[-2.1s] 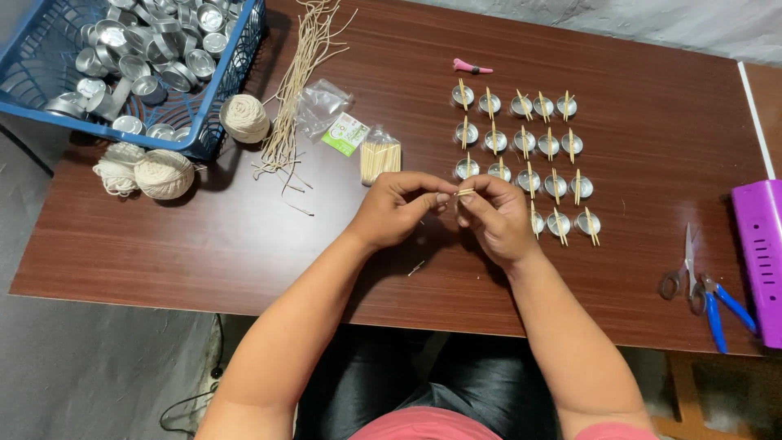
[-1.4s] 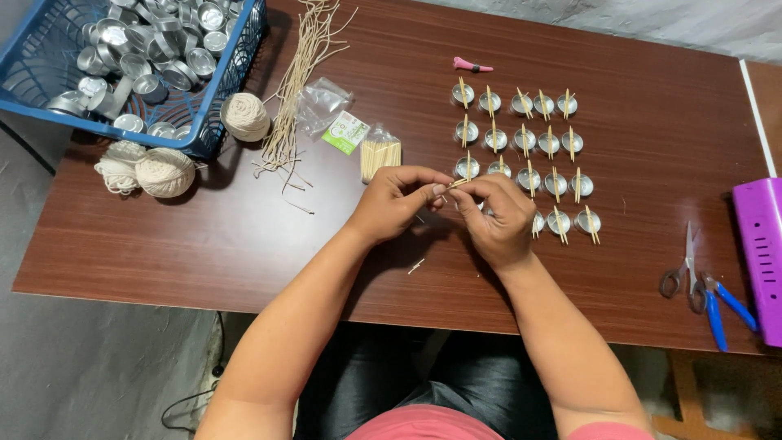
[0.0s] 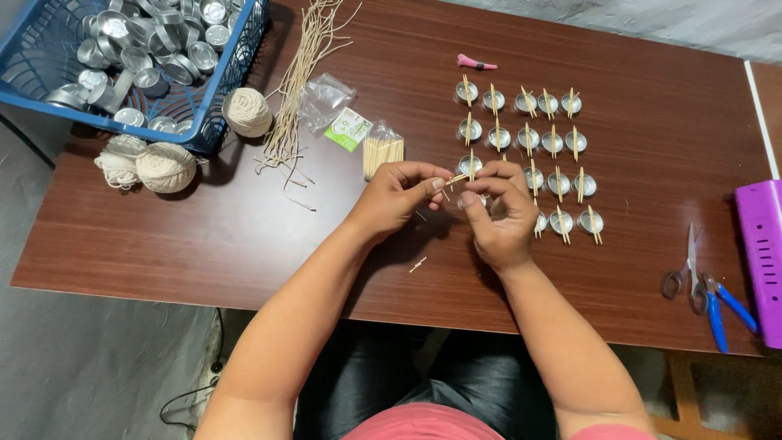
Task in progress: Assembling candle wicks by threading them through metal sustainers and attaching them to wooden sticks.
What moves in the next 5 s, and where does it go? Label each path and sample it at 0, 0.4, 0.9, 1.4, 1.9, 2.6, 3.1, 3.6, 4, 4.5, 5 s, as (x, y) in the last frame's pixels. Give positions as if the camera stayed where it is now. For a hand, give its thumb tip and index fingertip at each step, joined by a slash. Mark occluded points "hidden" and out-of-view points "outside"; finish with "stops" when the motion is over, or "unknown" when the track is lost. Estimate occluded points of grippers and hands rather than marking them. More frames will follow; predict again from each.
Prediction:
pair of wooden sticks with wick: (453, 181) (457, 184) (458, 199) (456, 213) (455, 227) (458, 204) (459, 195) (460, 188) stops
left hand: (443, 180)/(448, 173) (446, 183)/(451, 176) (447, 197)/(454, 192) (446, 210)/(453, 208) (449, 224)/(458, 221) (451, 201)/(456, 197) (448, 198)/(452, 192) (436, 182)/(435, 166) (142, 80)/(129, 63) (152, 63)/(125, 56) (87, 32)/(117, 38)
right hand: (465, 191)/(468, 182) (460, 190)/(460, 179) (459, 191)/(461, 190) (463, 200)/(461, 203) (480, 197)/(483, 196) (469, 197)/(464, 194) (473, 185)/(470, 184) (482, 177)/(478, 187) stops

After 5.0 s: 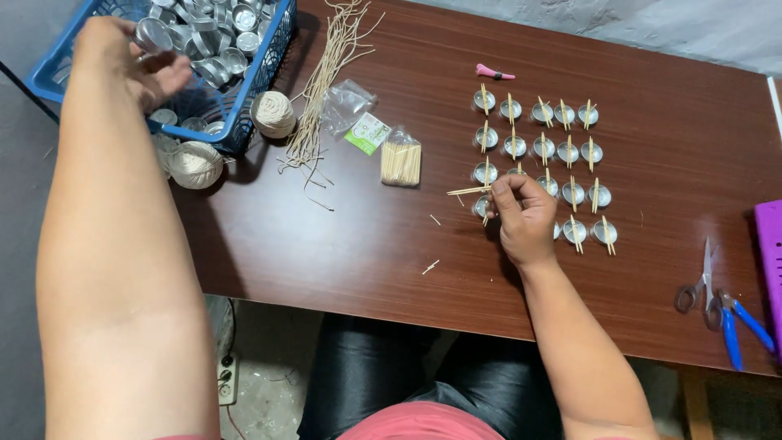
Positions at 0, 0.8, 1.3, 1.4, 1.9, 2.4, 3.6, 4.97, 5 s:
pair of wooden sticks with wick: (472, 189) (477, 192) (465, 205) (461, 205) (447, 209) (441, 204) (597, 147) (624, 132) (623, 135)
small aluminium tealight cup: (154, 37) (308, 86) (452, 207) (451, 208) (451, 210) (444, 206) (600, 147) (624, 134) (623, 138)
left hand: (129, 35)/(155, 41) (308, 107)/(304, 49) (452, 226)/(445, 175) (451, 228)/(445, 178) (452, 229)/(444, 182) (448, 220)/(437, 176) (453, 227)/(442, 188) (451, 226)/(447, 198) (451, 228)/(448, 200)
right hand: (497, 184)/(492, 193) (502, 186)/(496, 193) (481, 190)/(479, 203) (476, 191)/(474, 204) (468, 194)/(466, 201) (459, 202)/(457, 192) (606, 140)/(603, 140) (623, 149)/(629, 145) (619, 151)/(627, 148)

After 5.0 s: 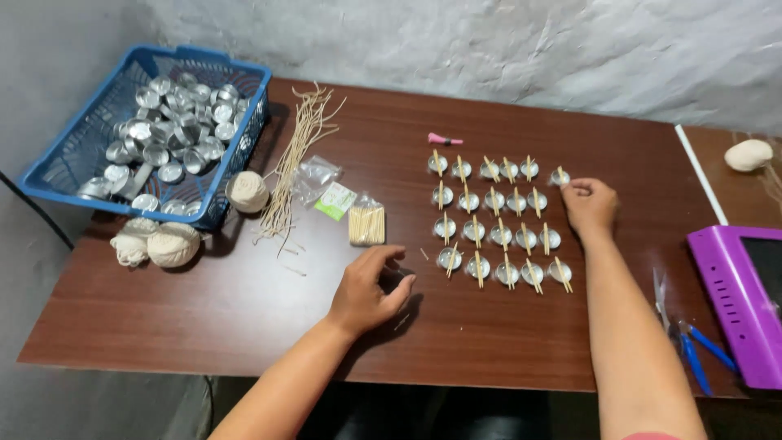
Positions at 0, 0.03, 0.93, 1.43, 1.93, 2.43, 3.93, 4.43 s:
clear bag of wooden sticks: (367, 224) (367, 224) (367, 224) (367, 224) (367, 224) (367, 221) (404, 244) (405, 252)
left hand: (412, 279)/(405, 254) (412, 280)/(405, 255) (408, 273)/(400, 250) (408, 273)/(400, 249) (407, 273)/(400, 250) (361, 233)/(348, 221) (405, 239)/(388, 193) (405, 263)/(410, 243)
right hand: (566, 190)/(571, 186) (564, 192)/(570, 188) (560, 193)/(568, 181) (553, 186)/(579, 167) (544, 176)/(565, 161) (583, 172)/(597, 162) (416, 237)/(414, 233) (421, 243)/(415, 237)

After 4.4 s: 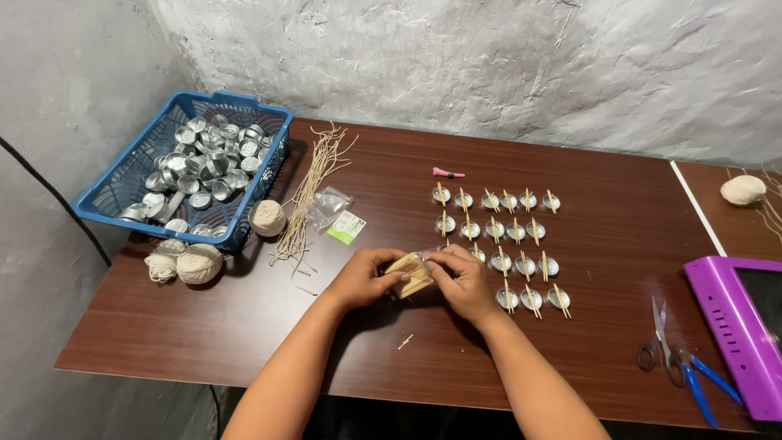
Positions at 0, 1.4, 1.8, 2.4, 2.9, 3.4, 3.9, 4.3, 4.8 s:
clear bag of wooden sticks: (412, 274) (409, 276) (410, 275) (407, 272) (395, 263) (369, 242) (362, 243) stops
pair of wooden sticks: hidden hidden hidden hidden (424, 255) (426, 257) (423, 265) (421, 268) (389, 233)
left hand: (411, 284)/(416, 266) (411, 281)/(414, 260) (410, 280)/(412, 259) (407, 279)/(410, 260) (393, 266)/(395, 249) (369, 240)/(360, 216) (418, 275)/(423, 270) (423, 278)/(428, 274) (393, 242)/(391, 232)
right hand: (427, 265)/(421, 259) (423, 268)/(422, 267) (428, 261)/(428, 264) (431, 260)/(430, 263) (447, 256)/(445, 258) (447, 253)/(443, 257) (431, 261)/(430, 262) (423, 266)/(421, 265) (408, 281)/(404, 265)

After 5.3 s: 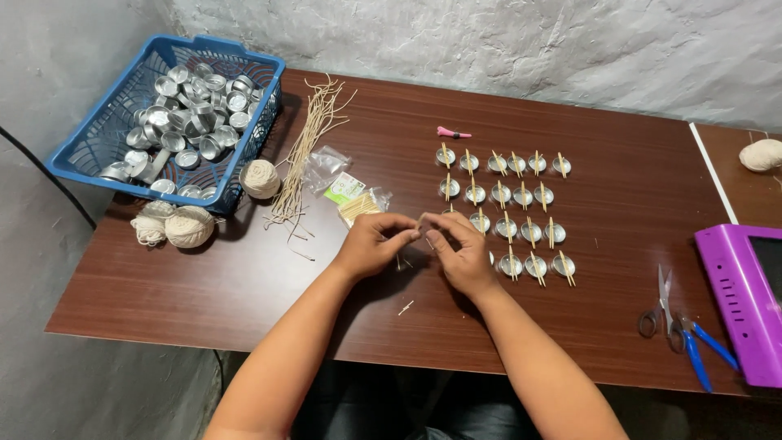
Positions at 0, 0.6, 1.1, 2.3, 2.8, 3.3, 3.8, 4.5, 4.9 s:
pair of wooden sticks: (422, 227) (438, 231) (439, 229) (427, 235) stops
short piece of wick: (408, 263) (409, 264) hidden (415, 227) (418, 230) hidden hidden hidden hidden
left hand: (417, 231)/(421, 222) (403, 266)/(408, 257) (411, 248)/(407, 247) (413, 227)/(415, 229) (414, 229)/(415, 230) (418, 230)/(418, 233) stops
right hand: (428, 229)/(423, 216) (442, 221)/(438, 219) (439, 224)/(434, 219) (428, 234)/(426, 227) (428, 234)/(427, 229) (424, 236)/(425, 228) (428, 232)/(428, 227) (418, 243)/(420, 229) (417, 244)/(422, 232)

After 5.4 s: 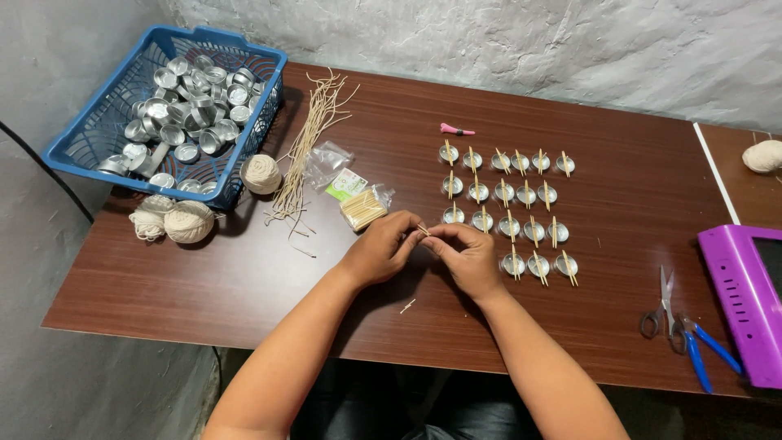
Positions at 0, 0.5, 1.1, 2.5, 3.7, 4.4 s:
pair of wooden sticks: (425, 231) (427, 231) (428, 231) (424, 230) (433, 221) (416, 215)
right hand: (419, 239)/(423, 231) (422, 237)/(425, 228) (423, 236)/(427, 230) (422, 235)/(422, 224) (436, 228)/(428, 236) (420, 244)/(415, 252)

